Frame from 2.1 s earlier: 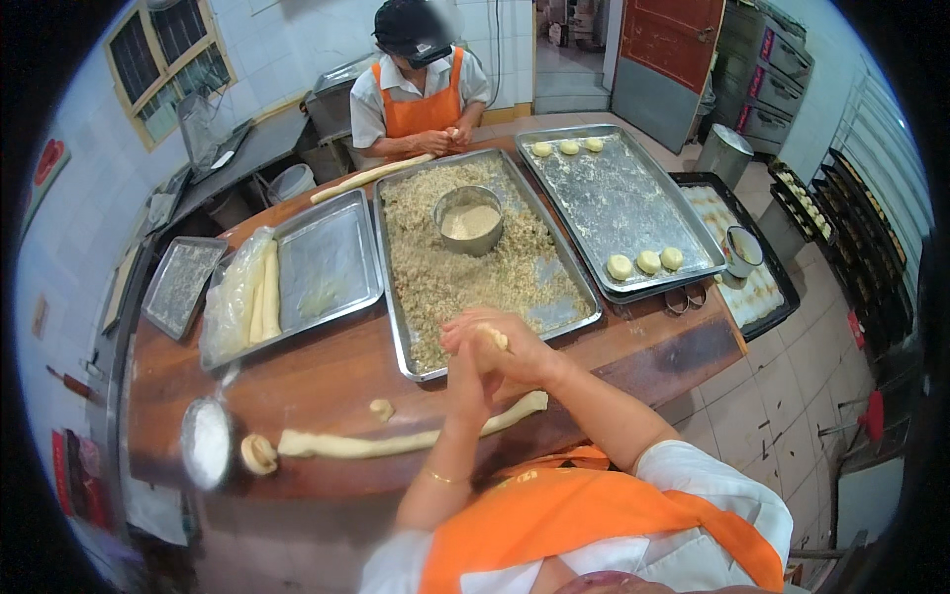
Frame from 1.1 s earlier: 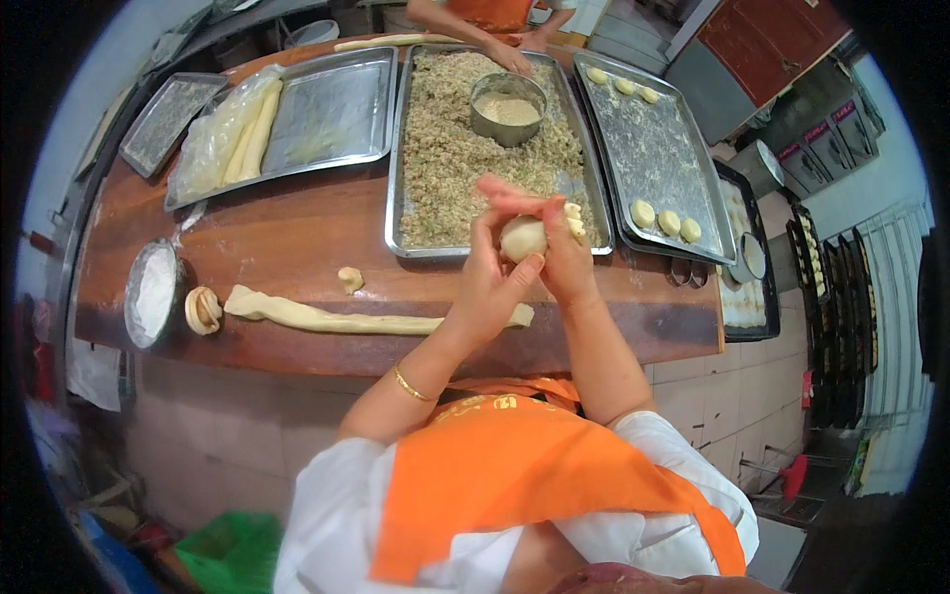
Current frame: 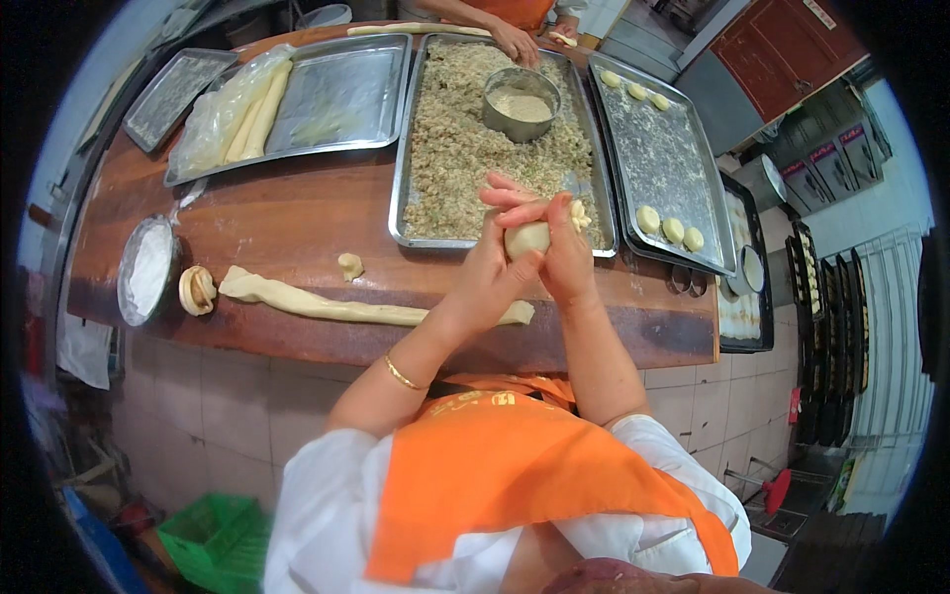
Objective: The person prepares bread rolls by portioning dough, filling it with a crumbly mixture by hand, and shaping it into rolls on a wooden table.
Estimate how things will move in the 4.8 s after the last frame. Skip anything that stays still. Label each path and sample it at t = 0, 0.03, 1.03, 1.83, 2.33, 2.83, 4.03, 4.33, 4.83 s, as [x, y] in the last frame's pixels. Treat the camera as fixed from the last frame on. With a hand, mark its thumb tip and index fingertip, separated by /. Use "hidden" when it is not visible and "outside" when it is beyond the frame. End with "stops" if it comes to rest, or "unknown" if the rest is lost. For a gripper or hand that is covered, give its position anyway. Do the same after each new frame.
round filled dough roll: [527, 239] [528, 238] [495, 241] [484, 238] [488, 252] [483, 257] [399, 278] [395, 279] [388, 281]
small ragged dough scrap: hidden hidden [542, 220] [528, 232] [527, 246] [524, 268] [461, 300] stops
left hand: [527, 232]/[536, 224] [528, 227]/[537, 213] [463, 209]/[500, 217] [484, 228]/[495, 224] [466, 215]/[490, 233] [467, 223]/[489, 242] [392, 257]/[390, 240] [384, 241]/[361, 216] [377, 247]/[364, 214]
right hand: [568, 196]/[492, 202] [568, 195]/[493, 198] [531, 229]/[531, 223] [516, 241]/[517, 228] [512, 251]/[512, 242] [507, 271]/[510, 262] [493, 288]/[481, 268] [509, 290]/[500, 276] [524, 289]/[519, 278]

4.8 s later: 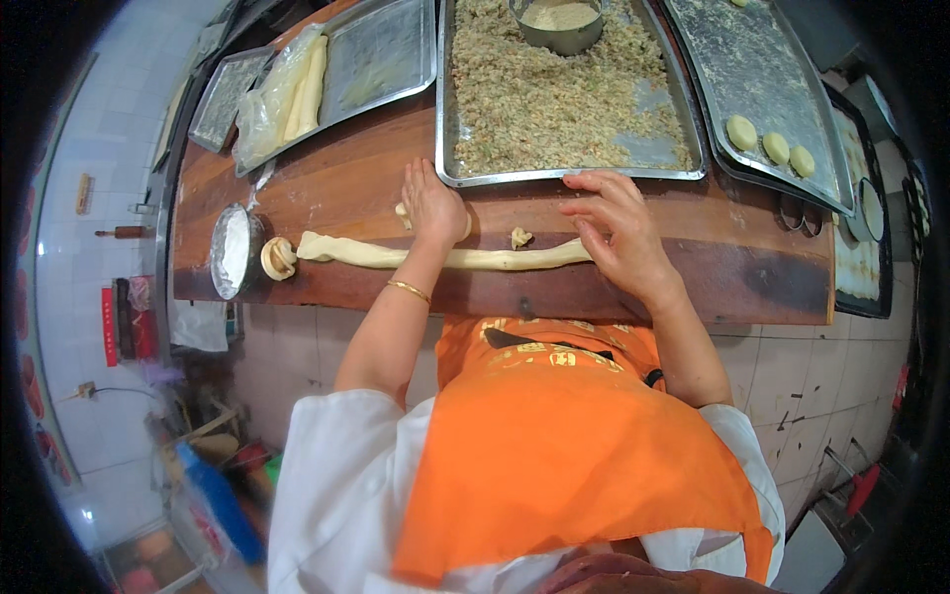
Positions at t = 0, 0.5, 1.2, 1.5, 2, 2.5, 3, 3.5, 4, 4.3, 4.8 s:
round filled dough roll: [460, 223] [456, 222] [457, 223] [445, 221] [662, 177] [821, 170] [818, 169] [811, 167] [819, 171] stops
left hand: [442, 190]/[423, 161] [436, 194]/[424, 173] [455, 194]/[429, 171] [458, 223]/[436, 201] [561, 164]/[582, 160] [510, 201]/[522, 196] [524, 222]/[533, 214] [502, 238]/[509, 229] [531, 270]/[526, 234] [546, 272]/[549, 246] [536, 264]/[547, 246]
right hand: [584, 223]/[574, 210] [568, 235]/[557, 225] [569, 248]/[559, 239] [539, 248]/[528, 232] [642, 196]/[656, 153] [820, 173]/[827, 164] [825, 152]/[832, 145] [807, 172]/[809, 151] [714, 184]/[716, 174] [579, 260]/[575, 240] [554, 270]/[555, 247]

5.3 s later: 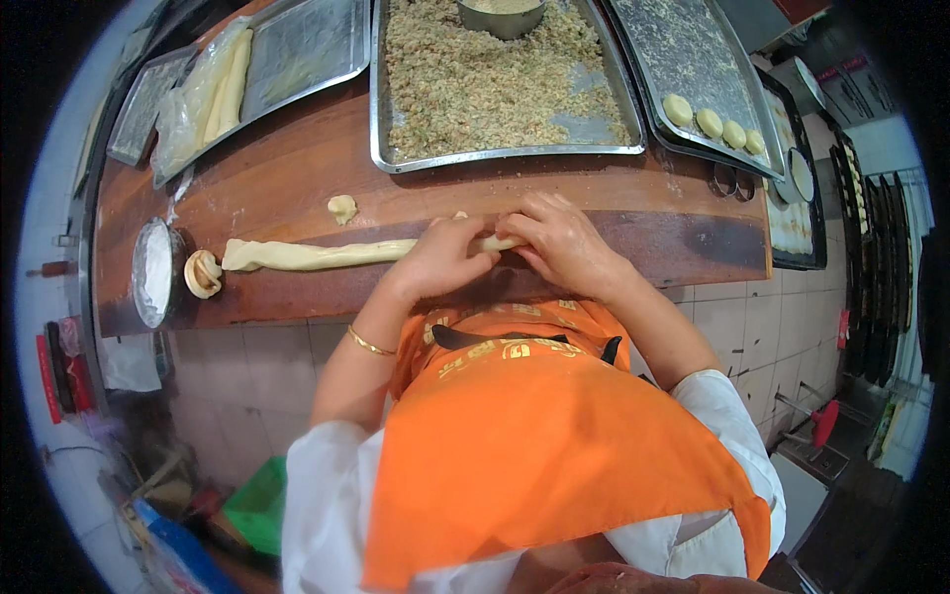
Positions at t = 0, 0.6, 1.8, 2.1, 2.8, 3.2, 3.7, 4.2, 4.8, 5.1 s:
small dough lump: [341, 208] [341, 208] [341, 208] [341, 208] [341, 208] [341, 208] [341, 208] [341, 208] [344, 202] [549, 229]
small ragged dough scrap: [460, 217] [460, 217] [460, 217] [461, 217] [462, 219] [507, 229] hidden hidden hidden hidden
dough portion for a filled roll: hidden hidden hidden [514, 253] [530, 233] [530, 239] [524, 243] [545, 249] [533, 244] [547, 250]
left hand: [489, 255]/[490, 225] [487, 257]/[486, 240] [481, 261]/[485, 252] [485, 248]/[486, 243] [467, 221]/[464, 206] [499, 221]/[499, 209] [503, 243]/[511, 227] [518, 253]/[526, 247] [344, 209]/[340, 192] [527, 245]/[541, 231]
right hand: [520, 250]/[506, 230] [500, 252]/[505, 237] [499, 259]/[507, 252] [508, 249]/[504, 267] [527, 254]/[543, 227] [540, 248]/[541, 230] [538, 258]/[533, 247] [570, 243]/[560, 234] [576, 236]/[566, 230] [591, 230]/[580, 222]

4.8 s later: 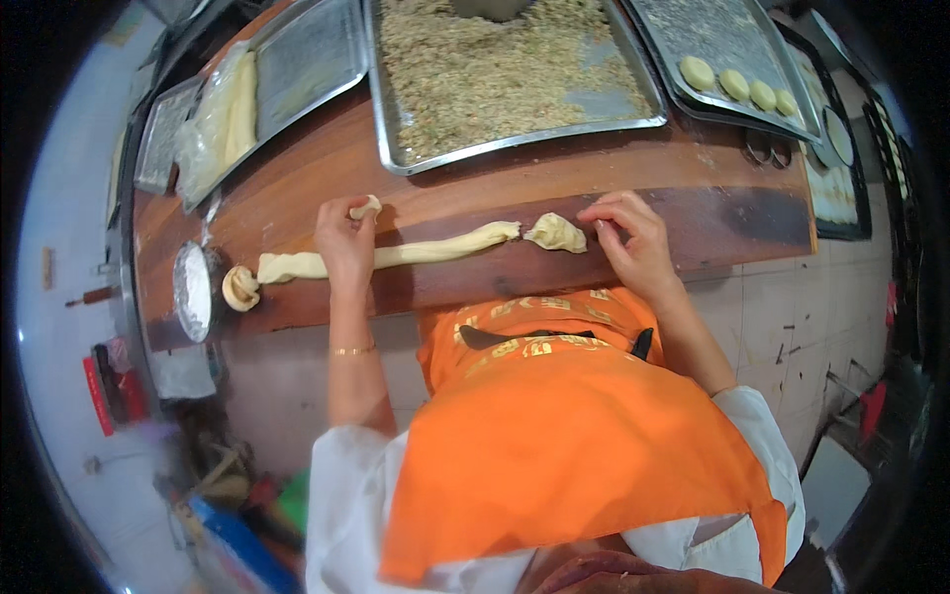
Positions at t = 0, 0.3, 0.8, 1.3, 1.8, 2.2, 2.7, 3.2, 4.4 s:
small dough lump: [365, 208] [568, 218] hidden hidden hidden hidden hidden hidden hidden
dough portion for a filled roll: [557, 233] [572, 239] [574, 245] [565, 249] hidden hidden hidden hidden [546, 201]
left hand: [367, 214]/[361, 199] [550, 235]/[563, 219] [605, 198]/[624, 162] [615, 209]/[635, 160] [609, 245]/[620, 201] [618, 239]/[627, 194] [621, 239]/[624, 194] [618, 234]/[621, 192] [539, 179]/[562, 176]
right hand: [602, 221]/[590, 216] [617, 214]/[604, 206] [641, 213]/[630, 203] [650, 196]/[639, 185] [626, 188]/[627, 175] [558, 120]/[567, 96] [517, 101]/[507, 70] [523, 32]/[517, 46] [565, 14]/[539, 29]

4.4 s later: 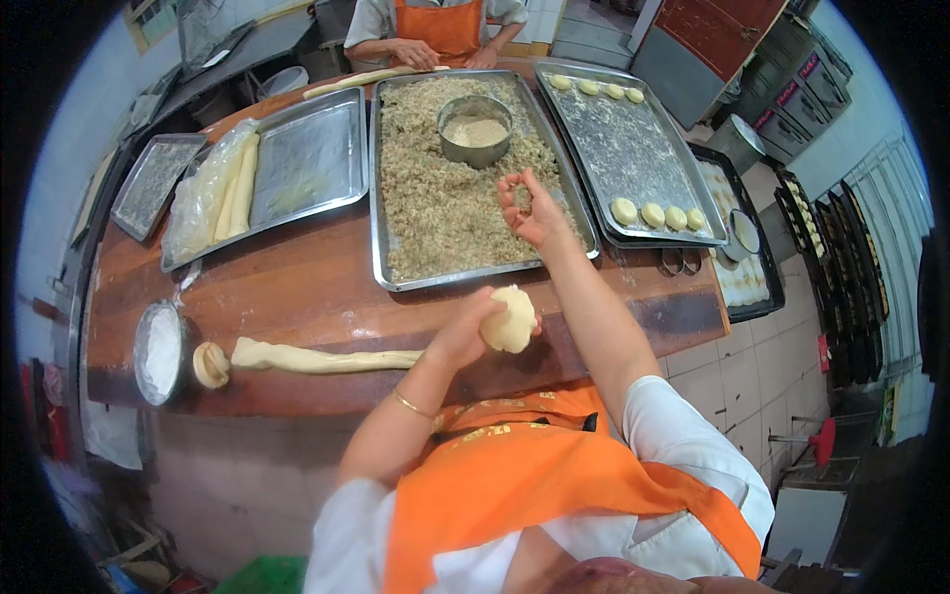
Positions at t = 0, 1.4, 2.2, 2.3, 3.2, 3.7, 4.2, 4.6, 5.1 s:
dough portion for a filled roll: [509, 319] [458, 220] [468, 226] [475, 221] [468, 241] [482, 237] [497, 232] [503, 240] [504, 250]
left hand: [507, 301]/[522, 300] [456, 217]/[464, 211] [441, 198]/[460, 197] [442, 198]/[462, 196] [444, 216]/[463, 214] [452, 225]/[476, 214] [459, 219]/[492, 223] [468, 226]/[498, 227] [474, 227]/[505, 231]
right hand: [532, 166]/[511, 178] [471, 232]/[470, 214] [468, 224]/[462, 189] [470, 220]/[465, 186] [466, 257]/[449, 212] [463, 242]/[464, 202] [475, 219]/[470, 184] [488, 216]/[463, 231] [500, 213]/[466, 236]

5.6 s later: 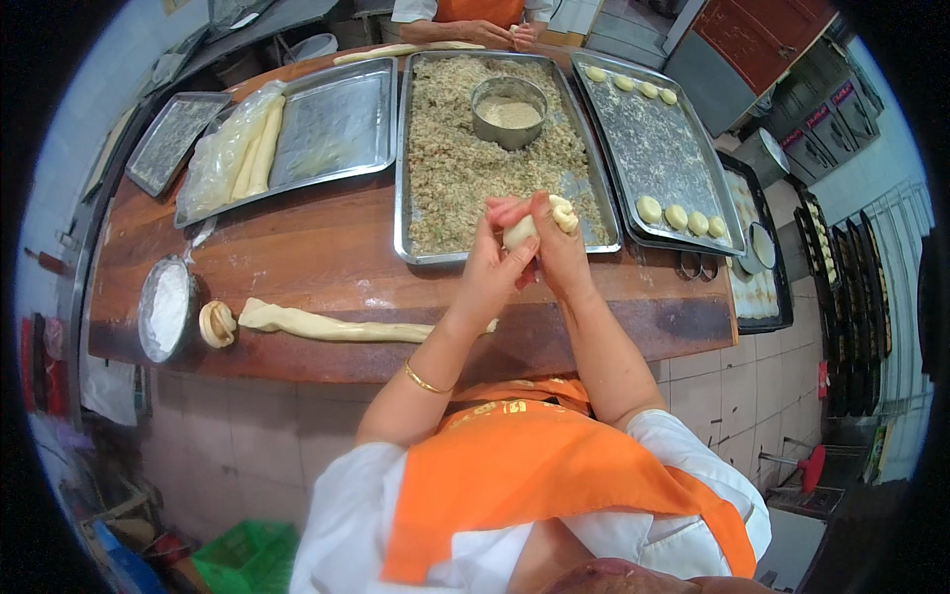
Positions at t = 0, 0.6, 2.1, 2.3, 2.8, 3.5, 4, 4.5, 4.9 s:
dough portion for a filled roll: [524, 232] [532, 241] [510, 246] [511, 248] [491, 251] [470, 256] [473, 260] [474, 279] [467, 282]
small ragged dough scrap: hidden hidden hidden hidden [521, 222] [506, 237] [501, 256] [485, 277] [473, 291]
left hand: [508, 213]/[535, 227] [501, 220]/[531, 239] [506, 242]/[506, 231] [503, 240]/[509, 231] [476, 224]/[501, 229] [443, 234]/[474, 236] [450, 239]/[475, 250] [461, 248]/[479, 257] [479, 287]/[481, 251]
right hand: [542, 197]/[491, 207] [555, 191]/[494, 190] [523, 196]/[473, 222] [524, 200]/[474, 222] [492, 221]/[494, 222] [492, 246]/[491, 236] [492, 263]/[490, 250] [492, 277]/[496, 272] [477, 281]/[467, 272]

